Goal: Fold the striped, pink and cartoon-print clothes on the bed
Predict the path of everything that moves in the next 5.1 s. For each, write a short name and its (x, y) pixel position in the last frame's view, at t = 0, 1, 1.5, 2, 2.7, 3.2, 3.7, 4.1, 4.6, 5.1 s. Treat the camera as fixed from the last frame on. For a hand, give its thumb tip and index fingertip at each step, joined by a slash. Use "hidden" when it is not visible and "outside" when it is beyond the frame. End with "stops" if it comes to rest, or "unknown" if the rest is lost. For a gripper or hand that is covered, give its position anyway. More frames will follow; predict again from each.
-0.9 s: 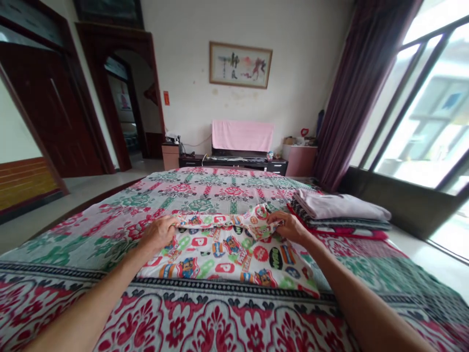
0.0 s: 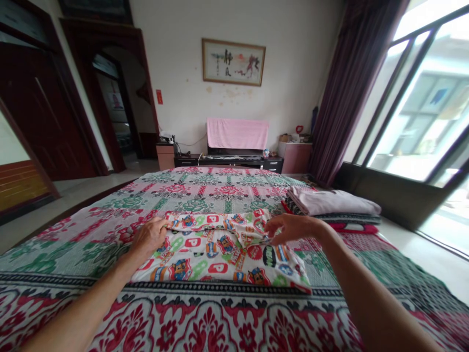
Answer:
left hand: (163, 227)/(170, 226) (155, 226)/(166, 223) (175, 227)/(180, 220) (175, 228)/(179, 221) (175, 228)/(179, 221) (176, 227)/(179, 223) (174, 226)/(175, 224) (171, 227)/(175, 225) (167, 223)/(170, 227) (164, 226)/(157, 235)
right hand: (274, 241)/(266, 236) (244, 228)/(246, 236) (267, 205)/(267, 211) (269, 207)/(268, 212) (269, 210)/(268, 211) (276, 225)/(273, 228) (275, 228)/(272, 230) (275, 224)/(273, 223) (253, 233)/(248, 230) (254, 233)/(248, 230)

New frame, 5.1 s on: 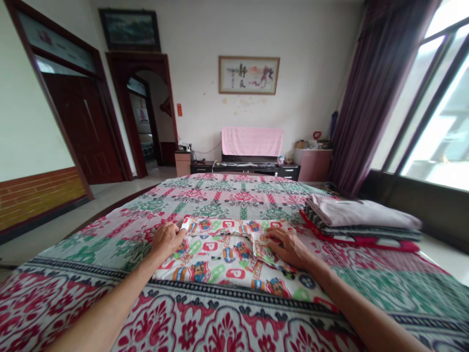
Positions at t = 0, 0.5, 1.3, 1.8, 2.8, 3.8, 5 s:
cartoon-print garment: (233, 256) (231, 257) (233, 255) (235, 255) (251, 259) (261, 260) (263, 264)
left hand: (183, 229)/(177, 237) (184, 229)/(180, 233) (184, 233)/(187, 226) (180, 252)/(189, 230) (228, 246)/(233, 236) (244, 249)/(248, 245) (251, 245)/(249, 238)

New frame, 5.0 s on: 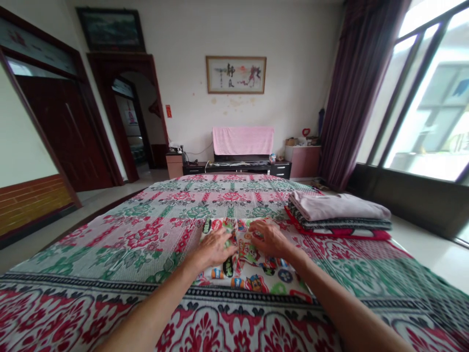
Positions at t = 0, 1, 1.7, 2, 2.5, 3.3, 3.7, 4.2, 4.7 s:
cartoon-print garment: (245, 261) (237, 260) (240, 263) (246, 252) (229, 243) (218, 254) (218, 253) (212, 254) (204, 253)
left hand: (234, 244)/(233, 236) (224, 268)/(219, 229) (205, 231)/(203, 236) (205, 232)/(203, 234) (188, 221)/(189, 221) (190, 239)/(182, 242) (188, 246)/(173, 257) (176, 262)/(166, 267) (174, 258)/(173, 257)
right hand: (253, 237)/(248, 232) (224, 234)/(219, 225) (218, 262)/(220, 262) (219, 284)/(217, 272) (194, 262)/(196, 262) (227, 234)/(224, 229) (228, 234)/(224, 230) (192, 218)/(194, 222) unknown

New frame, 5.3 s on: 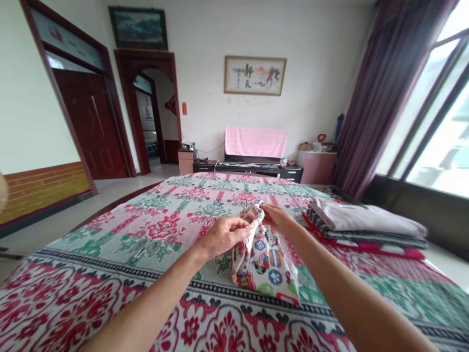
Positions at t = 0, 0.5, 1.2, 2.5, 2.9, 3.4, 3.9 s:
cartoon-print garment: (262, 252) (267, 250) (266, 256) (221, 235) stops
left hand: (254, 231)/(253, 235) (282, 281)/(287, 281) (249, 269)/(242, 269) (200, 233)/(183, 242) (202, 229)/(194, 231) (195, 241)/(181, 245) (189, 238)/(188, 226)
right hand: (258, 206)/(258, 209) (273, 218)/(272, 215) (270, 225)/(266, 216) (251, 227)/(259, 242) (245, 231)/(248, 225) (247, 231)/(248, 229) (261, 239)/(256, 233)

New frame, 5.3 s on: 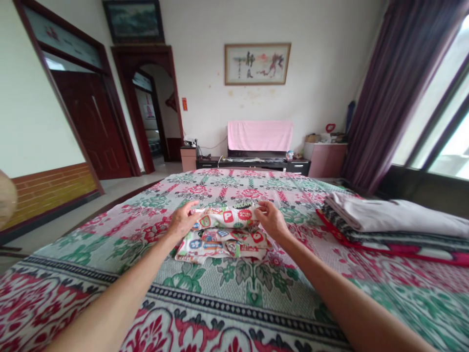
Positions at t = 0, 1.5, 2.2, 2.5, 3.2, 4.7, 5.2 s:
left hand: (200, 213)/(198, 203) (221, 231)/(226, 235) (218, 234)/(222, 236) (214, 238)/(222, 242) (214, 237)/(212, 238) (206, 251)/(210, 258) (207, 251)/(208, 255)
right hand: (256, 209)/(257, 205) (265, 252)/(273, 257) (267, 255)/(275, 262) (272, 265)/(282, 267) (260, 250)/(255, 254) (248, 242)/(241, 242) (245, 245)/(240, 250)

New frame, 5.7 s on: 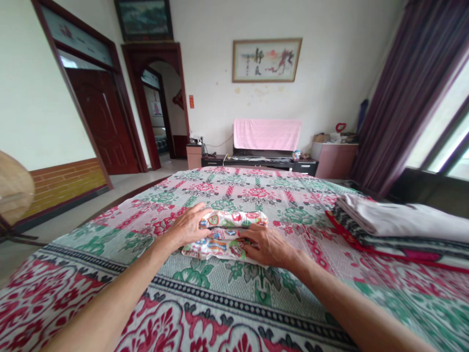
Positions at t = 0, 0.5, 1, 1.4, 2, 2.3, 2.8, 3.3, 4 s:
left hand: (207, 229)/(213, 214) (209, 210)/(213, 204) (210, 206)/(206, 196) (209, 212)/(212, 210) (220, 219)/(218, 224) (219, 213)/(218, 219) (221, 214)/(221, 214) (231, 228)/(233, 220) (229, 229)/(231, 229)
right hand: (246, 247)/(238, 238) (262, 223)/(258, 205) (255, 201)/(258, 203) (256, 202)/(259, 203) (256, 219)/(250, 218) (254, 219)/(250, 217) (255, 220)/(249, 220) (243, 225)/(237, 226) (246, 241)/(246, 245)

